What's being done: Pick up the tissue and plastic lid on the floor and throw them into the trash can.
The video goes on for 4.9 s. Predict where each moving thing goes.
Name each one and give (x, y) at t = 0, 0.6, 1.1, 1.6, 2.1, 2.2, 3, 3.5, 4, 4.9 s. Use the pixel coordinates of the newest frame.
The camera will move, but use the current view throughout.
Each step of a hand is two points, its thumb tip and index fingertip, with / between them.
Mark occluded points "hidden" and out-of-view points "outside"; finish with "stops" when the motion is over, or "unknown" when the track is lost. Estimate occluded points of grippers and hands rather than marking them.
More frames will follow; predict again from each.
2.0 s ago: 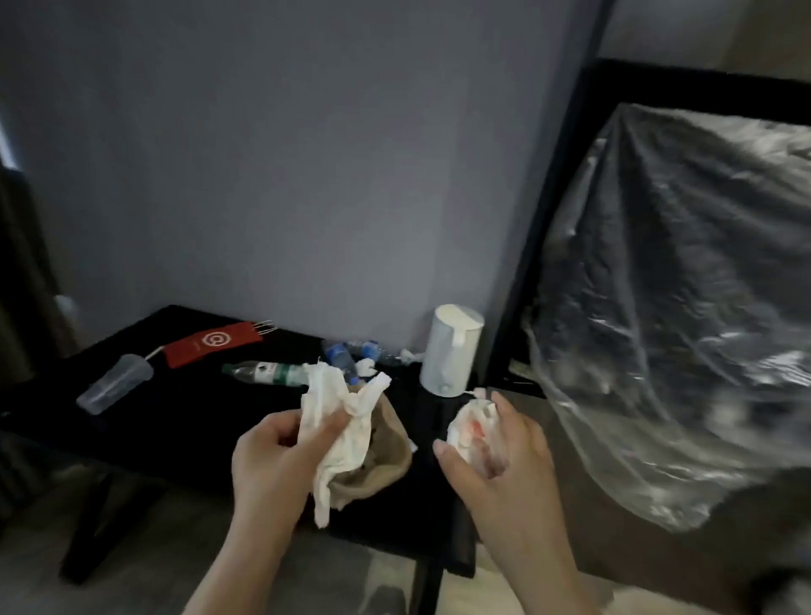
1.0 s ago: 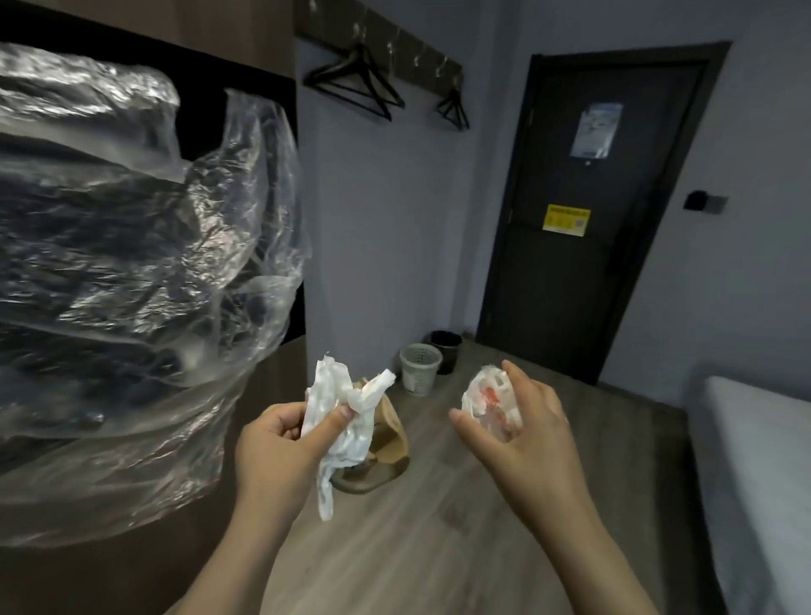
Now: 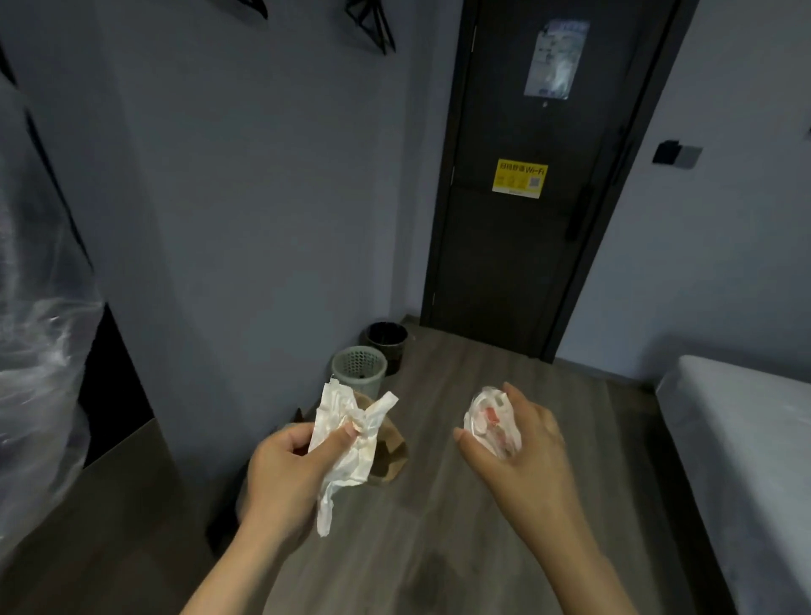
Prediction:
white tissue with brown paper: (352, 440) (350, 333) (338, 295) (350, 293) (358, 320) (358, 331) (352, 385) stops
clear plastic lid with red print: (492, 422) (447, 332) (418, 296) (413, 292) (409, 319) (409, 327) (386, 372) (364, 380) stops
left hand: (352, 423)/(343, 454) (360, 301)/(352, 315) (342, 264)/(338, 270) (357, 262)/(353, 265) (365, 294)/(365, 290) (364, 306)/(363, 304) (355, 359)/(348, 361) (346, 359)/(345, 360) (348, 347)/(345, 349) (350, 248)/(345, 248)
right hand: (459, 435)/(505, 375) (423, 308)/(443, 288) (391, 266)/(406, 256) (398, 260)/(408, 256) (397, 284)/(405, 282) (396, 294)/(404, 292) (375, 342)/(382, 339) (361, 355)/(366, 348) (370, 344)/(371, 340) (371, 241)/(366, 238)

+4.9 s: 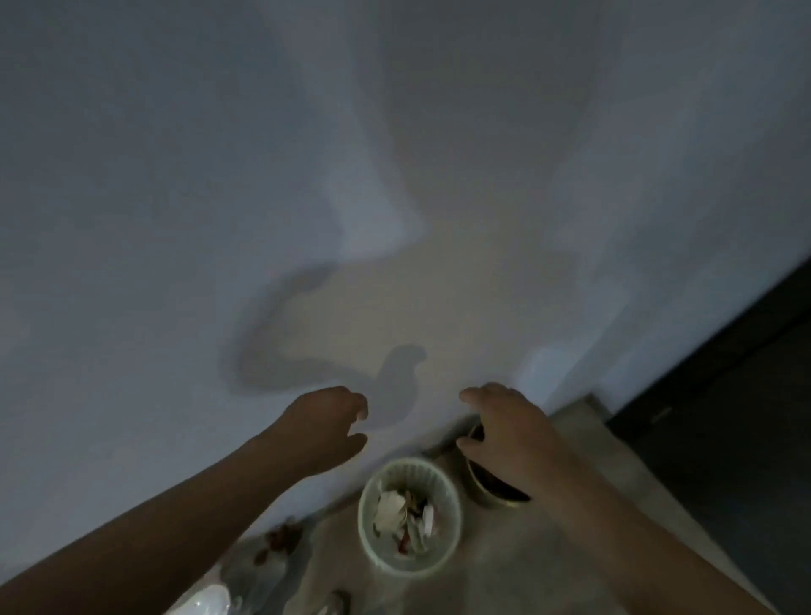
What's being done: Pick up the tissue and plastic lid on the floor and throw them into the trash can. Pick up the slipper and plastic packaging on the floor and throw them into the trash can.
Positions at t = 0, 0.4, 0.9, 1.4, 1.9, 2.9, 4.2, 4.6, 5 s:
left hand: (369, 430)/(369, 407) (203, 265)/(208, 201) unknown
right hand: (453, 434)/(457, 394) (333, 244)/(312, 141) unknown

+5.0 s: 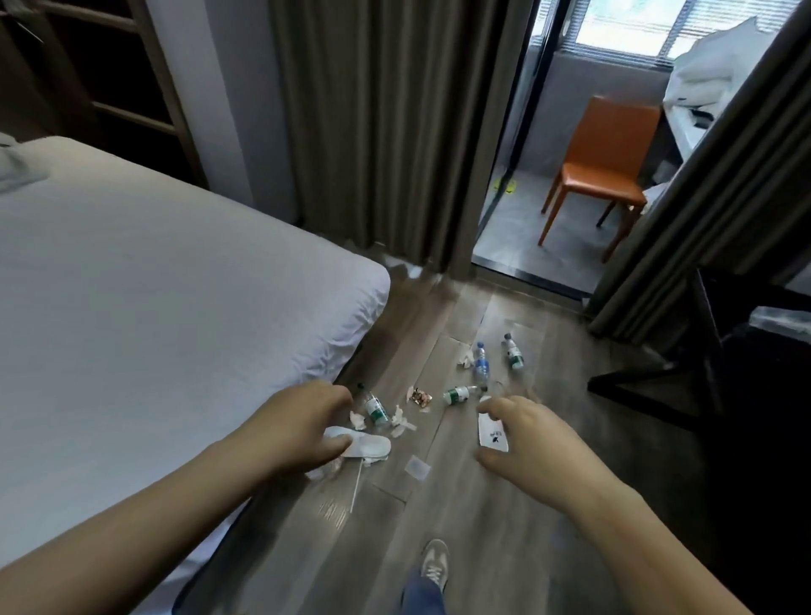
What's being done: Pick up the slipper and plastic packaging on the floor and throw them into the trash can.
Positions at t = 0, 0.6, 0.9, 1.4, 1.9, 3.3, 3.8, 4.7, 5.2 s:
white disposable slipper: (357, 444) (357, 444) (357, 444) (357, 444) (355, 443) (347, 452) (330, 464) (300, 501) (281, 523)
left hand: (357, 429)/(355, 402) (402, 389)/(389, 363) (384, 423)/(373, 400) (373, 455)/(366, 419) (374, 463)/(371, 427) (358, 438)/(355, 442) (342, 450)/(335, 453) (315, 477)/(309, 482) (297, 494)/(286, 502)
right hand: (471, 444)/(469, 401) (451, 371)/(449, 355) (421, 409)/(420, 394) (397, 442)/(394, 428) (400, 447)/(396, 432) (399, 462)/(400, 444) (396, 473)/(398, 447) (369, 479)/(359, 465) (324, 493)/(307, 478)

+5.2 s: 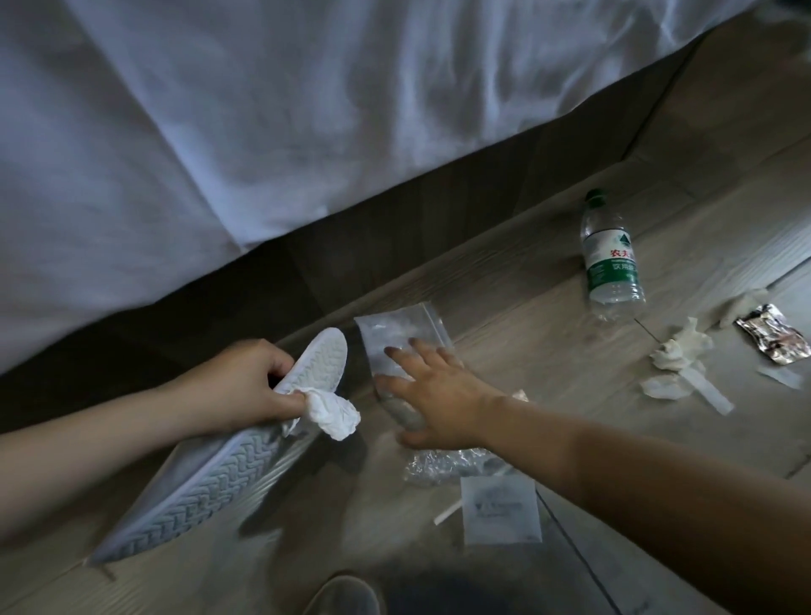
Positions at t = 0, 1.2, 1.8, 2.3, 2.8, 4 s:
white disposable slipper: (231, 454) (340, 431) (380, 411) (371, 411) (361, 408) (365, 406)
clear plastic packaging with straw: (450, 463) (535, 457) (680, 458) (680, 458) (618, 475) (602, 436)
left hand: (306, 402)/(279, 404) (415, 399)/(394, 400) (453, 386)/(431, 384) (446, 383)/(421, 383) (431, 377)/(409, 378) (433, 376)/(410, 374)
right hand: (396, 434)/(372, 371) (527, 503)/(535, 387) (629, 372)/(684, 322) (553, 442)/(594, 344) (524, 479)/(559, 364) (538, 438)/(537, 424)

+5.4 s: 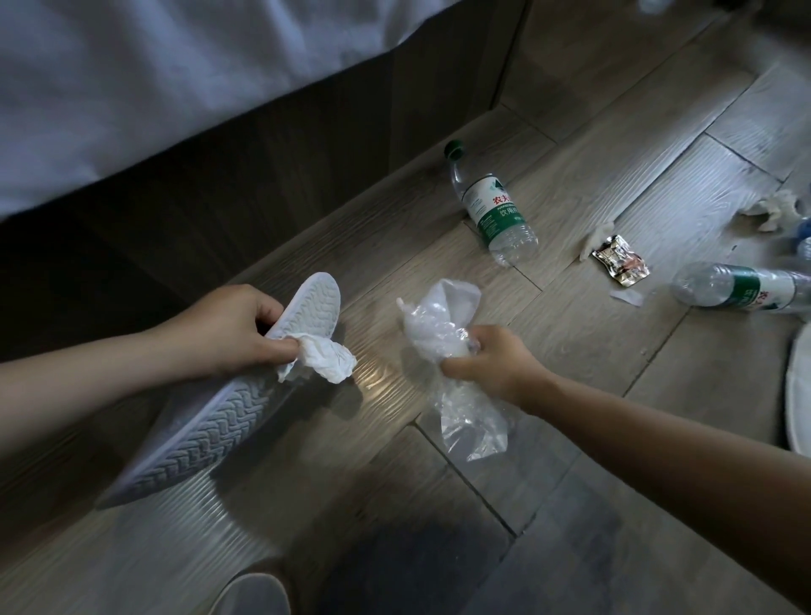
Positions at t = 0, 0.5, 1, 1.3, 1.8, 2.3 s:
white disposable slipper: (228, 399) (338, 354) (591, 214) hidden hidden hidden
clear plastic packaging with straw: (452, 368) (623, 257) hidden hidden hidden hidden
left hand: (301, 349)/(296, 353) (392, 311)/(373, 318) (662, 145)/(629, 144) unknown
right hand: (442, 369)/(451, 366) (519, 330)/(518, 324) outside unknown

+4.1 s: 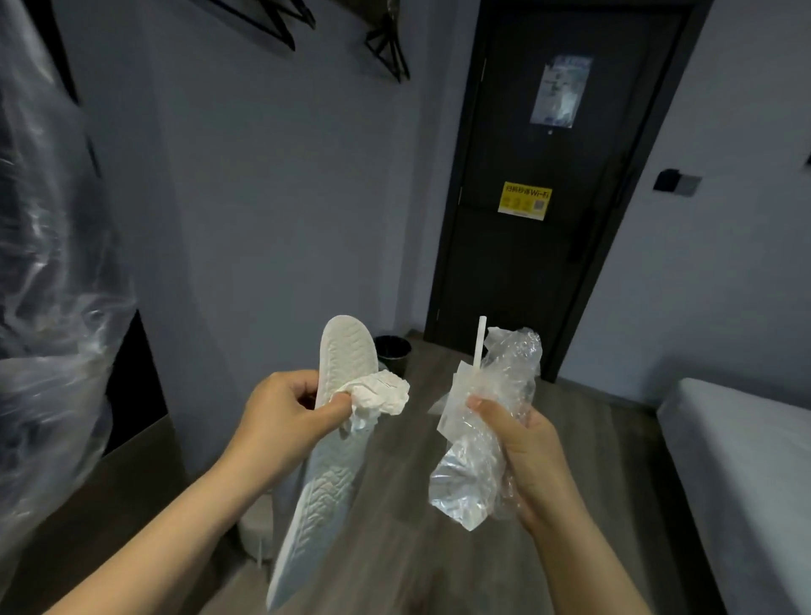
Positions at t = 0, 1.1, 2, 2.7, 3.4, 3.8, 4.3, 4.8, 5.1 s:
white disposable slipper: (327, 459) (392, 264) (383, 269) (368, 313) (375, 353) hidden hidden hidden hidden
clear plastic packaging with straw: (483, 425) (460, 260) (429, 257) (409, 303) (403, 346) (376, 358) (359, 369) stops
left hand: (345, 397)/(337, 419) (400, 242)/(393, 255) (383, 257)/(378, 263) (370, 311)/(363, 309) (370, 355)/(364, 356) (358, 361)/(353, 363) (348, 363)/(344, 365) (349, 337)/(343, 339) (353, 298)/(348, 299)
right hand: (466, 405)/(467, 396) (453, 248)/(453, 250) (424, 247)/(425, 247) (404, 293)/(405, 295) (398, 336)/(400, 337) (374, 347)/(375, 347) (361, 356)/(364, 356) (369, 338)/(365, 337) (377, 296)/(372, 296)

